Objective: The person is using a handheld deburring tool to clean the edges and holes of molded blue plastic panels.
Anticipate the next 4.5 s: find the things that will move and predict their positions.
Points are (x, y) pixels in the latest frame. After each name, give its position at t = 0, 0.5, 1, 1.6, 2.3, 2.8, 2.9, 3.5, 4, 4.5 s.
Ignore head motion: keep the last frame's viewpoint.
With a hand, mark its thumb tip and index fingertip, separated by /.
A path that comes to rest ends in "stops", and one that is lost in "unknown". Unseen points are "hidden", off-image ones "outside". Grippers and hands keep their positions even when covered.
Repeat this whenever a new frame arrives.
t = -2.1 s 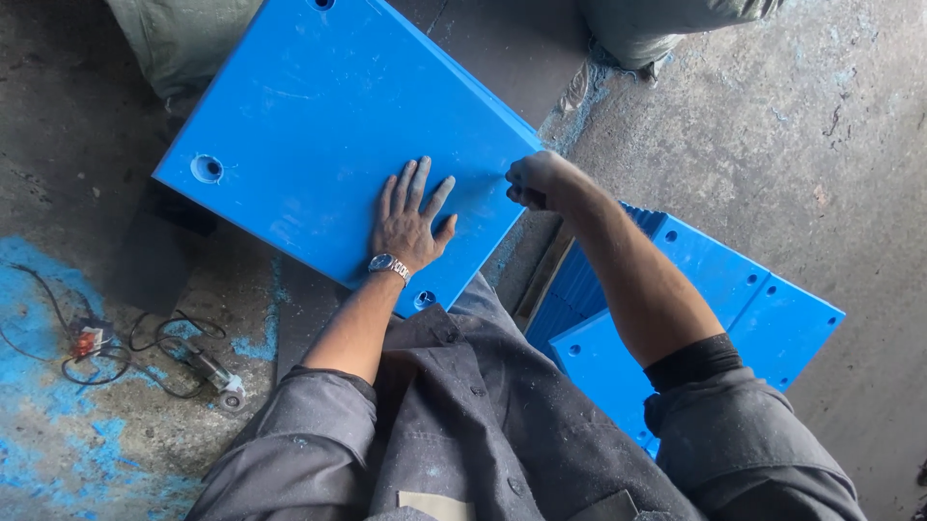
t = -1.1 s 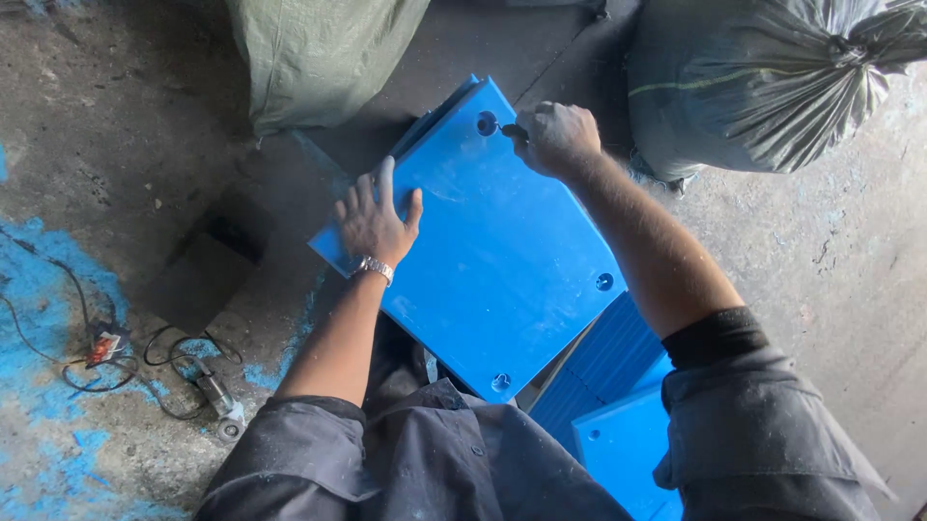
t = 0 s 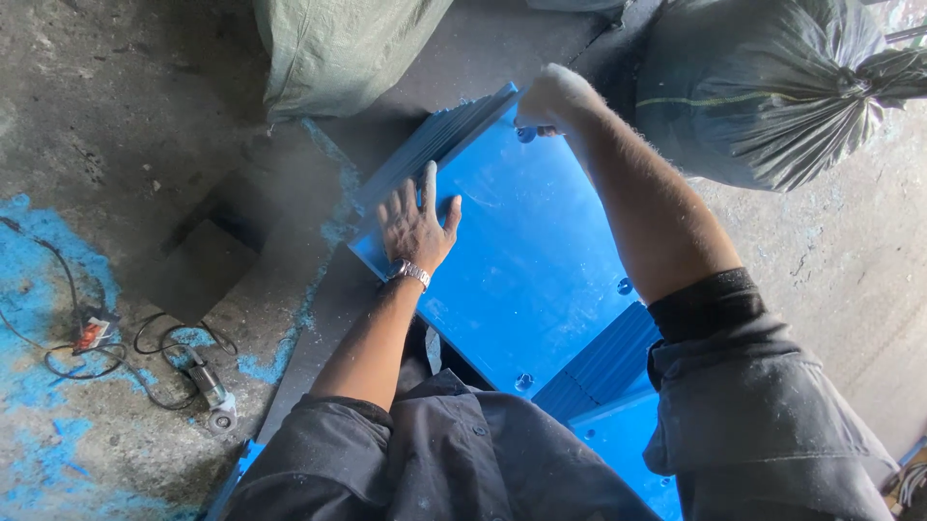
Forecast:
handheld deburring tool: (542, 129) (546, 171) (436, 268) (433, 278) (439, 243) (570, 331) (583, 353) (563, 394) (580, 460) outside
blue plastic panel: (507, 246) (507, 246) (507, 246) (507, 246) (507, 246) (507, 246) (530, 273) (528, 296) (588, 354) (635, 467)
left hand: (456, 199)/(428, 163) (456, 211)/(427, 170) (434, 302)/(362, 253) (430, 299)/(355, 246) (438, 291)/(367, 241) (397, 195)/(388, 201) (371, 176)/(373, 193) (387, 293)/(357, 287) (504, 292)/(467, 295) (600, 402)/(576, 389)
right hand: (526, 120)/(542, 129) (547, 174)/(551, 183) (436, 277)/(445, 264) (430, 280)/(451, 289) (432, 241)/(465, 241) (551, 332)/(556, 347) (561, 354)/(567, 369) (548, 395)/(554, 403) (573, 462)/(568, 462) outside

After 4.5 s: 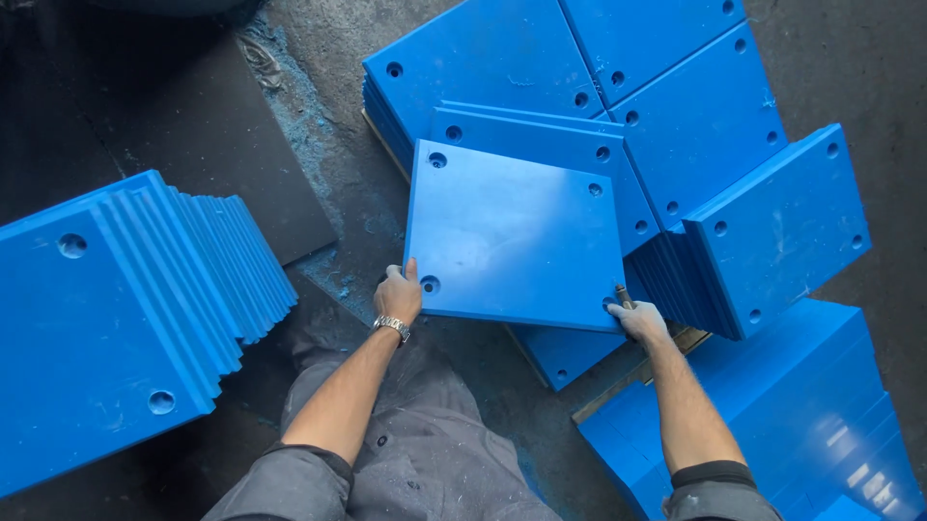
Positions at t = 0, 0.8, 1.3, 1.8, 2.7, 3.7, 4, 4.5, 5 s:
handheld deburring tool: (624, 298) (317, 351) (212, 380) (223, 370) (223, 377) (224, 377) (202, 386) (200, 392) (170, 379)
blue plastic panel: (516, 236) (469, 226) stops
left hand: (412, 260)/(399, 272) (208, 430)/(146, 415) (213, 423)/(143, 382) (203, 419)/(141, 377) (205, 419)/(138, 379) (201, 418)/(136, 382) (201, 425)/(136, 389) (200, 428)/(134, 397) (188, 418)/(126, 408)
right hand: (607, 309)/(620, 320) (317, 359)/(321, 342) (214, 392)/(222, 367) (222, 379)/(241, 365) (223, 385)/(246, 377) (224, 372)/(223, 391) (203, 394)/(217, 378) (203, 396)/(220, 384) (161, 380)/(197, 382)

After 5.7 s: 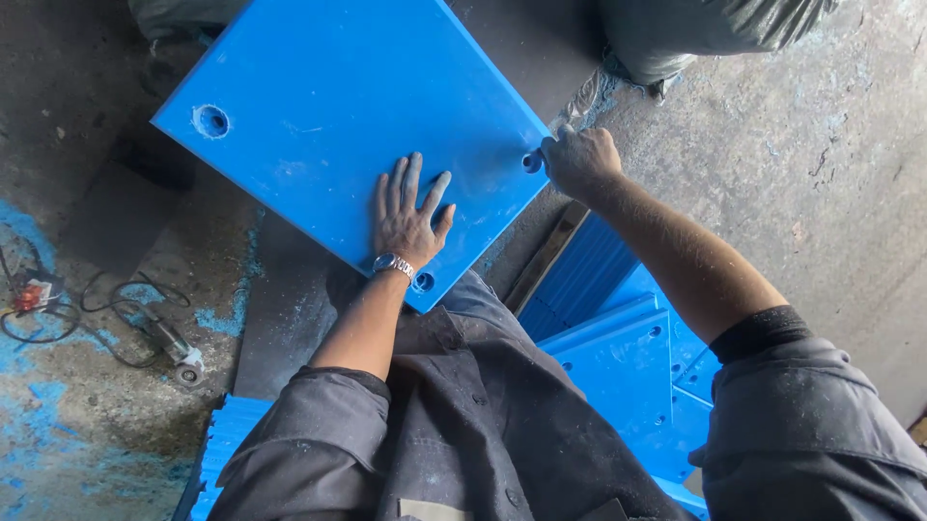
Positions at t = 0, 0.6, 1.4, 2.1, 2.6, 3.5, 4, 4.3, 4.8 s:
handheld deburring tool: (539, 155) (540, 177) (561, 168) outside outside outside (462, 61) (402, 102) (416, 102)
left hand: (453, 207)/(447, 171) (451, 204)/(443, 167) (437, 196)/(429, 164) (393, 67)/(367, 29) (398, 67)/(372, 26) (389, 59)/(358, 20) (402, 102)/(342, 53) (404, 133)/(326, 107) (419, 141)/(369, 139)
right hand: (546, 165)/(559, 155) (537, 173)/(553, 190) (559, 150)/(539, 156) outside outside outside (468, 61)/(465, 72) (408, 114)/(414, 99) (414, 110)/(435, 101)

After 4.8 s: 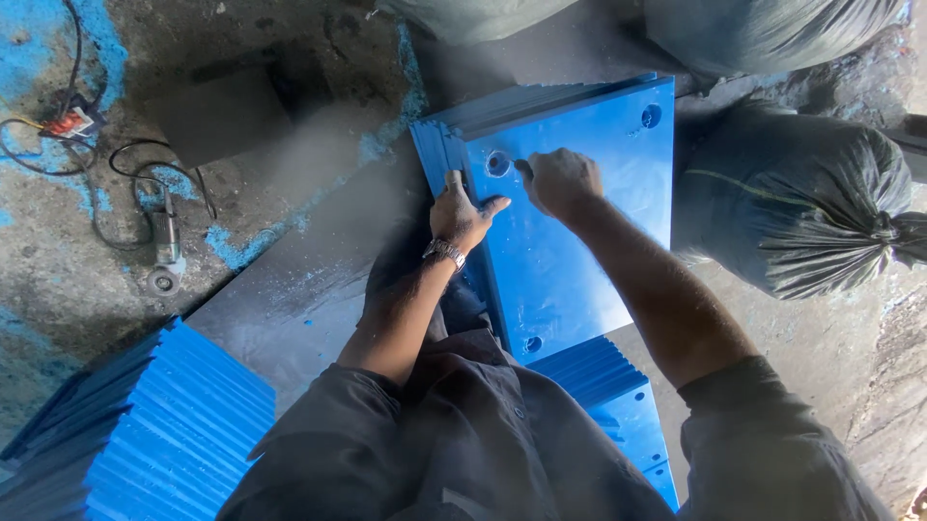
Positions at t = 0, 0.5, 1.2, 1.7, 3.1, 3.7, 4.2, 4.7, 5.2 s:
handheld deburring tool: (523, 166) (496, 191) (584, 211) (573, 266) (521, 113) (583, 250) (569, 343) (540, 374) outside
blue plastic panel: (574, 214) (574, 214) (574, 214) (574, 214) (574, 214) (611, 171) (555, 220) (554, 252) (568, 417)
left hand: (509, 200)/(459, 175) (503, 203)/(456, 173) (515, 141)/(462, 93) (446, 44)/(441, 72) (498, 175)/(470, 160) (534, 126)/(494, 78) (443, 216)/(419, 190) (481, 166)/(454, 175) (583, 342)/(550, 336)
right hand: (521, 172)/(539, 173) (481, 165)/(482, 179) (593, 197)/(572, 199) (582, 256)/(562, 262) (542, 119)/(522, 100) (567, 256)/(569, 257) (553, 331)/(546, 344) (533, 370)/(521, 376) (515, 509)/(501, 513)

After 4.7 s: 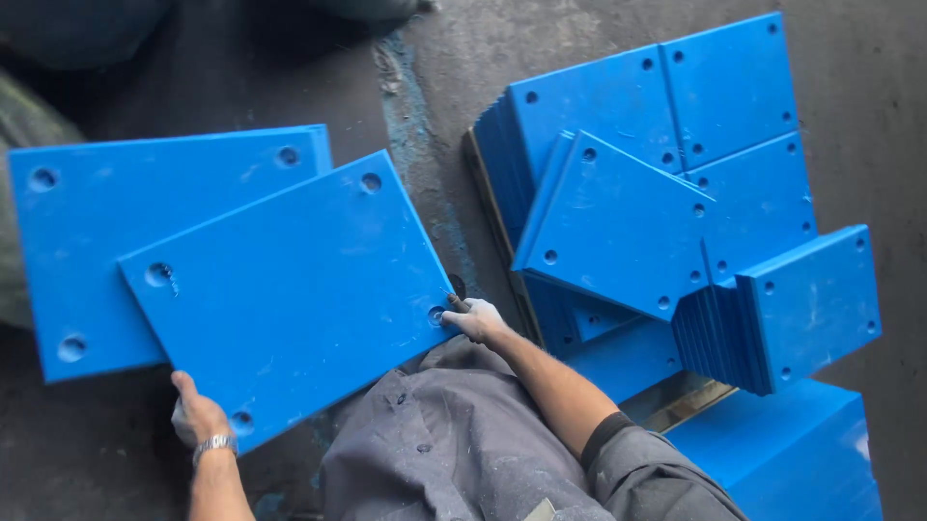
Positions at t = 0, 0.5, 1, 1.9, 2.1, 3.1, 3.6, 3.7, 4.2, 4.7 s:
handheld deburring tool: (458, 304) (644, 342) (684, 321) (343, 297) (343, 290) (342, 312) (358, 281) (366, 286) (350, 254) (287, 220)
blue plastic panel: (290, 297) (534, 264) (599, 230) stops
left hand: (175, 371)/(202, 379) (436, 245)/(430, 271) (514, 232)/(513, 236) (331, 329)/(275, 283) (334, 328)/(277, 282) (327, 328)/(267, 284) (319, 333)/(264, 288) (322, 333)/(267, 286) (337, 311)/(331, 307) (341, 354)/(270, 329)
right hand: (441, 319)/(457, 321) (622, 346)/(623, 359) (675, 309)/(670, 311) (352, 305)/(352, 290) (349, 297)/(353, 281) (336, 312)/(358, 323) (356, 276)/(342, 288) (365, 282)/(351, 296) (354, 254)/(364, 264) (290, 227)/(299, 210)

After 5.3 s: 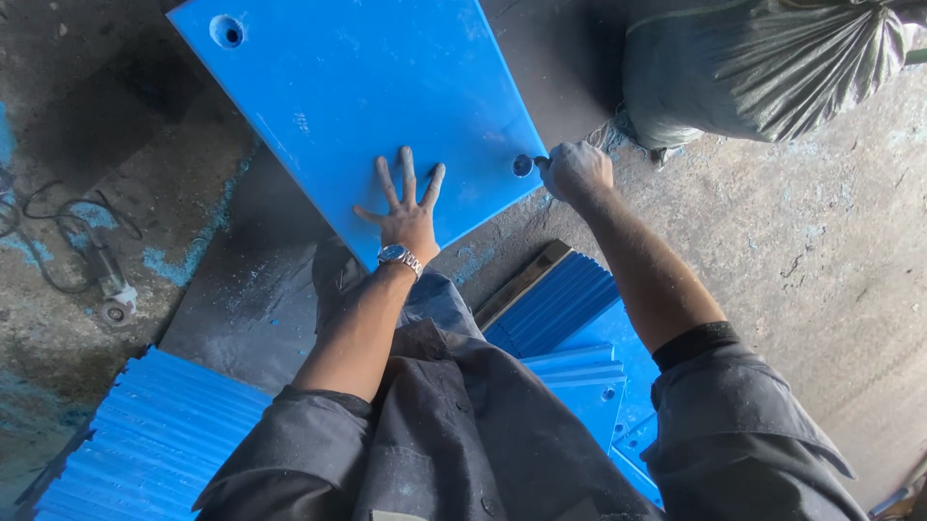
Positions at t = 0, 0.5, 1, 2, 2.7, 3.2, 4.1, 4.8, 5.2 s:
handheld deburring tool: (542, 162) (527, 158) (536, 175) (551, 160) outside (530, 2) outside (396, 107) (410, 112)
left hand: (423, 228)/(443, 166) (422, 223)/(442, 167) (422, 223)/(443, 162) (437, 208)/(422, 148) (418, 47)/outside (422, 54)/(398, 5) (405, 67)/(378, 16) (414, 164)/(365, 150) (411, 163)/(370, 158)
right hand: (537, 163)/(555, 174) (530, 161)/(545, 165) (532, 172)/(554, 186) (555, 144)/(539, 155) outside outside/(547, 16) outside (399, 116)/(413, 103) (402, 112)/(432, 122)

